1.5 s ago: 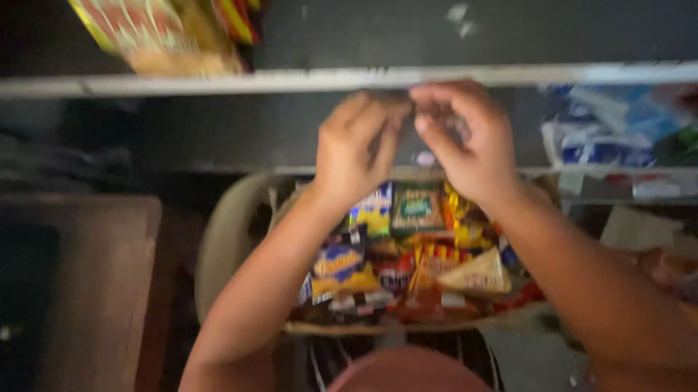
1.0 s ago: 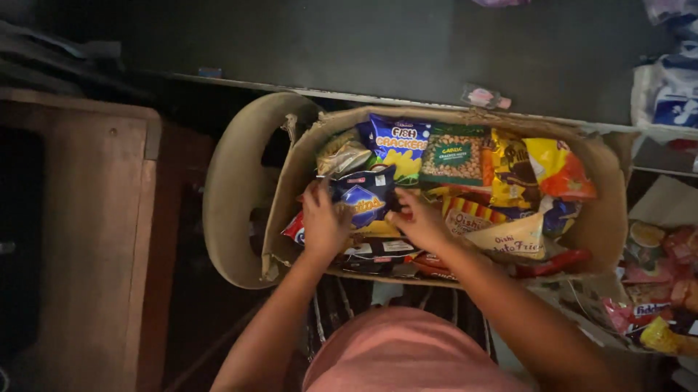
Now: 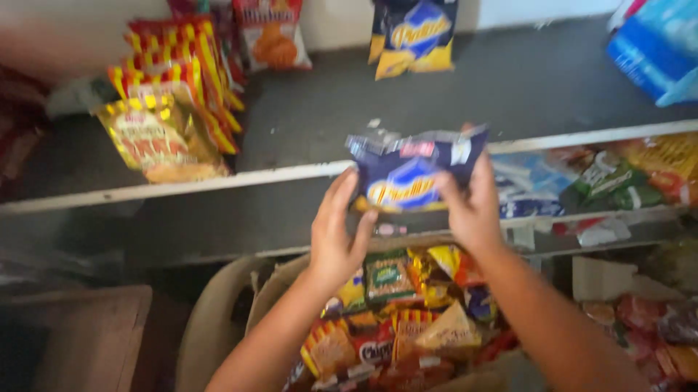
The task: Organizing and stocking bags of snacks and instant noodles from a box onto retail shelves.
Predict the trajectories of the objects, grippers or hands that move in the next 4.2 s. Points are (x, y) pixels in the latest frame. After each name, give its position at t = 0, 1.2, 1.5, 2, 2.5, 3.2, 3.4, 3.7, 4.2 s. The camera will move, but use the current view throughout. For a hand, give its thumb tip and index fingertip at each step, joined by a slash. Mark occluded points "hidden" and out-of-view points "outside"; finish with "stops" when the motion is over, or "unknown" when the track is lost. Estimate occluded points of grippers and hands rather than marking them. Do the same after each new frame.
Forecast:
dark blue Piattos chip bag: (412, 176) (459, 55) (350, 43) stops
blue Oishi Fish Crackers bag: (349, 292) (349, 292) (349, 292) (349, 292) (340, 296) (302, 223) (276, 131) (269, 41) (249, 47)
left hand: (372, 210)/(351, 173) (391, 98)/(404, 44) (379, 102)/(383, 85) (327, 287)/(326, 277) (333, 307)/(315, 293) (270, 234)/(260, 225) (234, 150)/(215, 135) (269, 104)/(258, 77) (285, 114)/(263, 76)
right hand: (438, 176)/(464, 132) (445, 95)/(450, 54) (456, 99)/(474, 80) (378, 274)/(377, 263) (353, 304)/(372, 284) (327, 227)/(335, 194) (301, 137)/(305, 119) (293, 45)/(301, 33) (277, 53)/(283, 39)

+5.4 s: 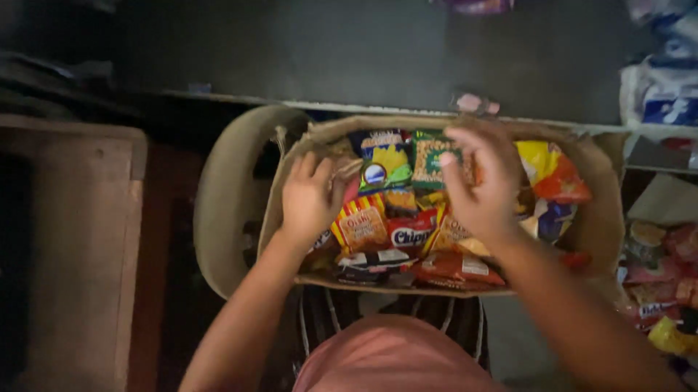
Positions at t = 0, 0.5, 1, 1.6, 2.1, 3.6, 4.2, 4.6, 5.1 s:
cream Oishi Potato Fries bag: (342, 159) (336, 163) (388, 193) (473, 48) outside hidden hidden hidden hidden
striped Oishi Prawn Crackers bag: (361, 223) (361, 223) (361, 223) (361, 223) (361, 223) (361, 223) (357, 229) (356, 229) (396, 144)
left hand: (336, 179)/(330, 170) (334, 188)/(337, 178) (378, 226)/(344, 186) (409, 106)/(361, 24) outside (390, 128)/(401, 111) (327, 238)/(323, 218) (336, 230)/(326, 205) (371, 151)/(350, 114)
right hand: (445, 153)/(448, 135) (389, 187)/(388, 182) (398, 186)/(389, 177) (473, 90)/(517, 17) outside (492, 117)/(504, 108) (370, 232)/(377, 199) (367, 223)/(375, 208) (435, 138)/(441, 112)

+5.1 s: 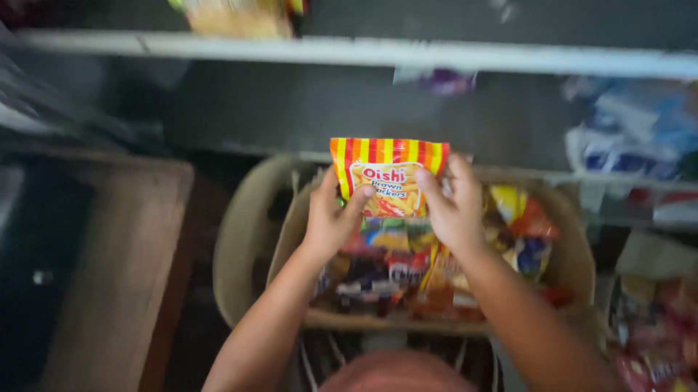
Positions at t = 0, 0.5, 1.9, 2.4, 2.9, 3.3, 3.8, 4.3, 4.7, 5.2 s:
striped Oishi Prawn Crackers bag: (388, 177) outside outside outside outside outside outside hidden hidden hidden
Piattos chip bag with red stripe: (365, 291) (365, 291) (365, 291) (365, 291) (365, 291) (365, 291) (365, 291) (365, 291) (383, 288) (446, 207)
left hand: (372, 188)/(358, 163) outside (398, 13)/outside (389, 10)/(377, 5) outside (400, 13)/outside (399, 10)/outside (390, 194)/(398, 178) (367, 310)/(369, 297) (414, 208)/(411, 171)
right hand: (416, 177)/(420, 161) outside outside unknown

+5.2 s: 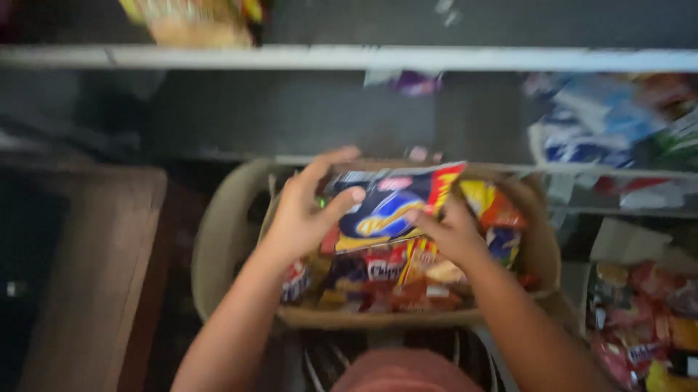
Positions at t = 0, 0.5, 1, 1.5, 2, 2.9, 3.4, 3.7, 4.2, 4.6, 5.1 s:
Piattos chip bag with red stripe: (393, 207) outside outside hidden hidden outside outside outside outside hidden hidden
blue Oishi Fish Crackers bag: (363, 214) (363, 214) (363, 214) (366, 212) (369, 210) (353, 159) outside outside outside hidden hidden
light blue and orange snack bag: (365, 237) (365, 237) (365, 237) (365, 237) (365, 237) (365, 237) (365, 237) (365, 237) (365, 237) (365, 237) (347, 216)
left hand: (366, 209)/(361, 171) (497, 16)/outside outside (487, 69)/(483, 67) (361, 215)/(346, 204) (328, 189)/(296, 154) outside outside outside (305, 44)/(294, 8) (343, 227)/(340, 213)
right hand: (412, 215)/(413, 194) outside outside (558, 49)/(618, 7) (400, 224)/(401, 205) (367, 158)/(375, 132) outside outside outside unknown

